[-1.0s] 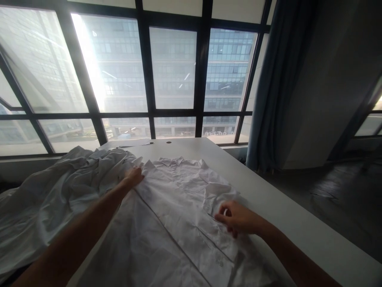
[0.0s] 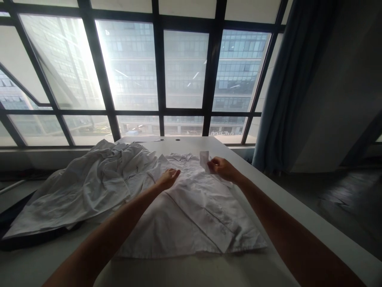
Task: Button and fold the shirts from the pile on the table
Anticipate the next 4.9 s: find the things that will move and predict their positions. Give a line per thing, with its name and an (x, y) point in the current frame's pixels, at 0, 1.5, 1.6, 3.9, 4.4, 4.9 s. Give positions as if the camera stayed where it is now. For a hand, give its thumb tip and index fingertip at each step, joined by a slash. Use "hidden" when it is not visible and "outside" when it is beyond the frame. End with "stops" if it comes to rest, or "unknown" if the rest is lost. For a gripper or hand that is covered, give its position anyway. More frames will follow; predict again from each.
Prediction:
white button-up shirt: (188, 201) (186, 207) (186, 203) (182, 212) (195, 205) (195, 203)
left hand: (179, 169)/(180, 174) (184, 196)/(187, 185) (176, 178)/(175, 172) unknown
right hand: (207, 164)/(207, 167) (201, 175)/(204, 169) (203, 169)/(206, 163) (180, 193)/(177, 193) (187, 185)/(186, 183) (191, 193)/(187, 190)

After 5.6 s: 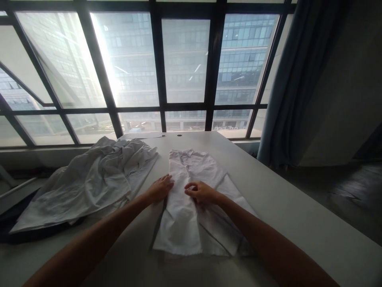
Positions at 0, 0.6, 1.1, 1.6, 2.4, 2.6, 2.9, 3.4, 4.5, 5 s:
white button-up shirt: (194, 203) (190, 202) (190, 199) (197, 192) (201, 198) (201, 196) (200, 195) (204, 198) (204, 201) (201, 198)
left hand: (173, 184)/(173, 178) (159, 245)/(161, 235) (168, 247)/(164, 247) (159, 244)/(170, 232) (167, 251)/(172, 255) (170, 220)/(169, 219) (168, 229)/(165, 216) (163, 233)/(164, 210) (161, 246)/(165, 252) (150, 257)/(161, 244)
right hand: (185, 194)/(185, 192) (181, 173)/(181, 168) (184, 169)/(186, 166) (183, 214)/(187, 204) (195, 222)/(191, 218) (192, 219)/(191, 215) (192, 215)/(191, 209) (185, 209)/(175, 184) unknown

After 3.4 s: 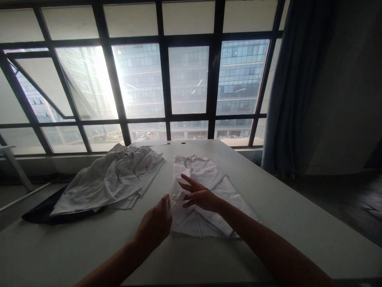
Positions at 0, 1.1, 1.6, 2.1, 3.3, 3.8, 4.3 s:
white button-up shirt: (203, 190) (202, 191) (201, 191) (201, 193) (199, 199) (199, 197) (202, 197)
left hand: (170, 217)/(170, 200) (169, 223)/(172, 228) (159, 237)/(168, 228) (176, 216)/(174, 223) (184, 169)/(184, 166) (180, 164)/(179, 162) (195, 160)/(194, 164)

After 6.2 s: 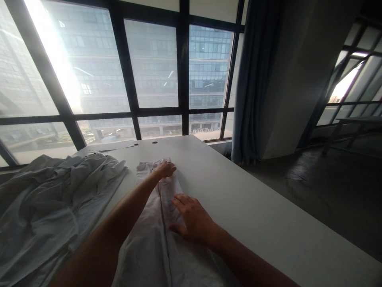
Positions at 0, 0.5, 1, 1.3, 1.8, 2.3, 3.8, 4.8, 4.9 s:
white button-up shirt: (161, 223) (163, 220) (161, 223) (164, 226) (163, 213) (162, 212) (161, 211) (161, 231) (163, 229)
left hand: (175, 168)/(174, 168) (177, 169)/(172, 164) (171, 162)/(171, 160) (153, 191)/(151, 182) (147, 190)/(149, 183) (155, 184)/(155, 183) (149, 173)/(147, 169) (148, 249)/(151, 220) (150, 261)/(153, 228)
right hand: (169, 227)/(169, 202) (169, 228)/(177, 205) (169, 229)/(177, 206) (174, 202)/(175, 197) (166, 180)/(161, 178) (157, 178)/(161, 178) (152, 186)/(154, 179) (163, 206)/(163, 192) (163, 210)/(163, 198)

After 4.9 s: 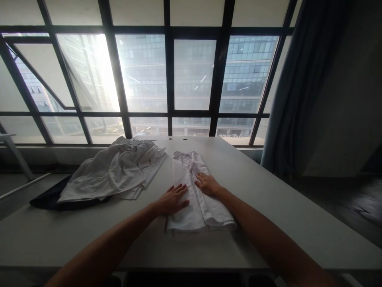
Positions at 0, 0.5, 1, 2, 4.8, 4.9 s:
white button-up shirt: (195, 191) (196, 192) (195, 190) (196, 194) (187, 186) (187, 186)
left hand: (189, 201)/(189, 188) (190, 223)/(196, 200) (176, 231)/(177, 214) (162, 214)/(175, 210) unknown
right hand: (195, 182)/(194, 175) (196, 185)/(195, 178) (190, 207)/(188, 202) (225, 196)/(212, 189) (200, 163)/(200, 159) (199, 164)/(199, 160)

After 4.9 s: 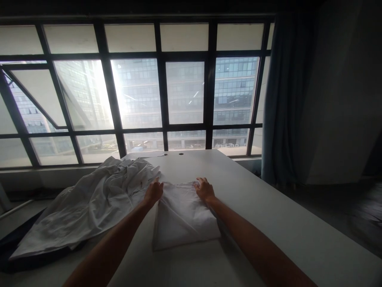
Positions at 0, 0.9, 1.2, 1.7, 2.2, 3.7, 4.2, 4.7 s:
white button-up shirt: (184, 214) (182, 215) (181, 215) (181, 211) (181, 216) (182, 215) (185, 229) (186, 225)
left hand: (166, 183)/(165, 181) (162, 236)/(149, 247) (162, 244)/(148, 247) (161, 239)/(148, 240) (166, 237)/(150, 246) (160, 215)/(155, 202) (154, 210)/(155, 209) (154, 199)/(152, 205)
right hand: (196, 184)/(196, 179) (201, 230)/(210, 228) (202, 221)/(209, 217) (202, 211)/(210, 209) (205, 221)/(207, 213) (193, 214)/(194, 207) (218, 233)/(224, 226) (199, 186)/(200, 190)

